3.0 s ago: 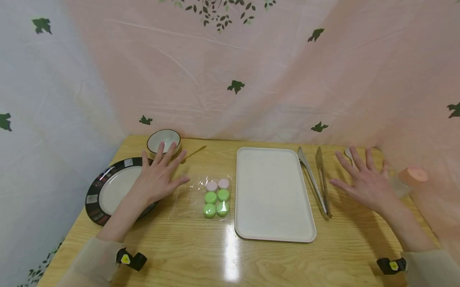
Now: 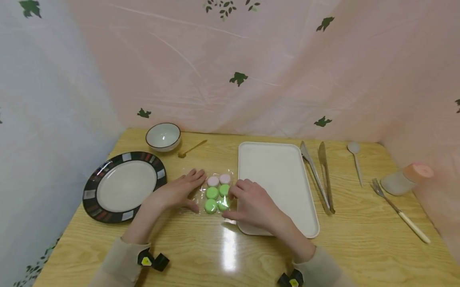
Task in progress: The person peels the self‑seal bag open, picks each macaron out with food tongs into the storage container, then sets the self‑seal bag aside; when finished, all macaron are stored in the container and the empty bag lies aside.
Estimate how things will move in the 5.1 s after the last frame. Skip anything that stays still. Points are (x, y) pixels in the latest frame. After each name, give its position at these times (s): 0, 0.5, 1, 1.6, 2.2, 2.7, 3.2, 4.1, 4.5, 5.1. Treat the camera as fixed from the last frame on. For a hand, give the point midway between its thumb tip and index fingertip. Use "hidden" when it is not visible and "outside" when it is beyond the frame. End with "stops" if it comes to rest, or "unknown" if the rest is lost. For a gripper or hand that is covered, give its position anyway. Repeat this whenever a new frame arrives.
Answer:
right hand: (228, 208) (226, 218) (226, 217) (226, 214) (225, 214) (228, 212) (230, 212) (234, 209) (230, 212) (231, 208)

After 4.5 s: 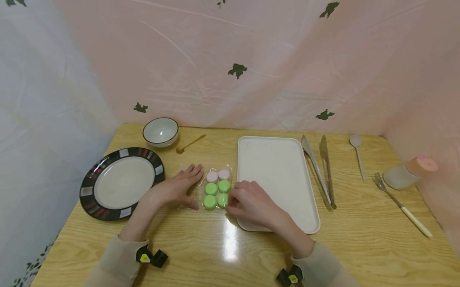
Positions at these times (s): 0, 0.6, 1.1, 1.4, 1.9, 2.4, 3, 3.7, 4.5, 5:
right hand: (229, 209) (230, 205) (233, 204) (231, 205) (231, 202) (233, 200) (230, 200) (232, 198) (237, 197) (231, 193)

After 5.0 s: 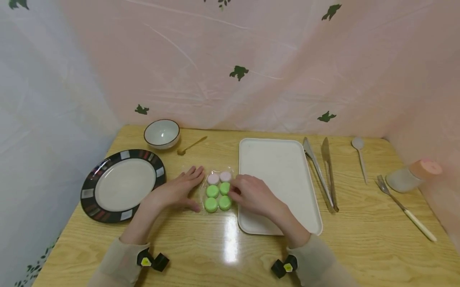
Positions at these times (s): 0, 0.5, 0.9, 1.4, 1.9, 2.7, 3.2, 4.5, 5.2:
right hand: (233, 195) (239, 194) (234, 192) (234, 189) (234, 187) (235, 182) (233, 180) (288, 166) (325, 159)

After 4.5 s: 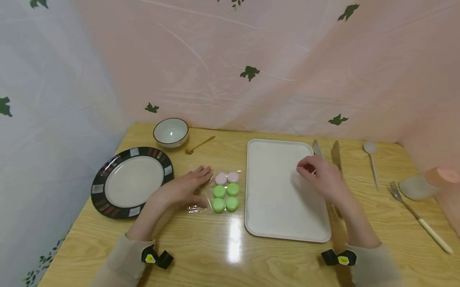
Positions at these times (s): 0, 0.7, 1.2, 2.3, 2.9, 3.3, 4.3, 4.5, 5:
metal food tongs: (331, 179) (331, 179) (332, 179) (340, 180) (356, 176) (357, 173) (310, 179) (302, 185) (297, 187)
right hand: (298, 169) (336, 163) (334, 168) (339, 170) (349, 167) (347, 162) (302, 178) (293, 184) (287, 188)

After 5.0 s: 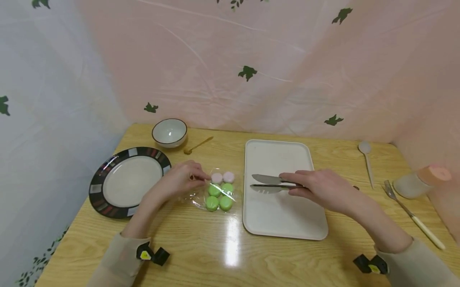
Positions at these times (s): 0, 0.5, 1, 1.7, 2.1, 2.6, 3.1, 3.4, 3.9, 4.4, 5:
metal food tongs: (295, 184) (293, 186) (291, 186) (291, 186) (291, 186) (290, 187) (284, 189) (280, 189) (274, 188) (270, 185) (262, 187)
left hand: (208, 183) (208, 182) (206, 181) (208, 186) (206, 187) (206, 183) (204, 181) (203, 179) (200, 179) stops
right hand: (285, 186) (284, 188) (282, 189) (283, 189) (282, 189) (281, 190) (274, 192) (270, 192) (265, 190) (262, 188) (254, 194)

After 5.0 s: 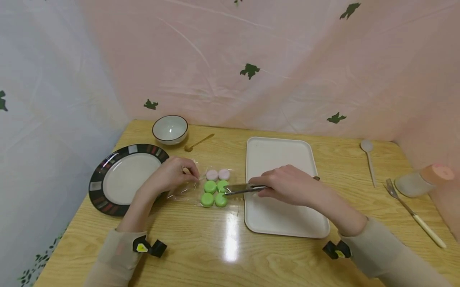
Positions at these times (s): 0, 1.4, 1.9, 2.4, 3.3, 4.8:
metal food tongs: (264, 187) (259, 190) (258, 190) (258, 190) (263, 189) (303, 153)
green macaron: (221, 199) (221, 200) (221, 200) (221, 200) (225, 197) (265, 155)
right hand: (256, 193) (251, 196) (251, 197) (251, 196) (256, 195) (293, 158)

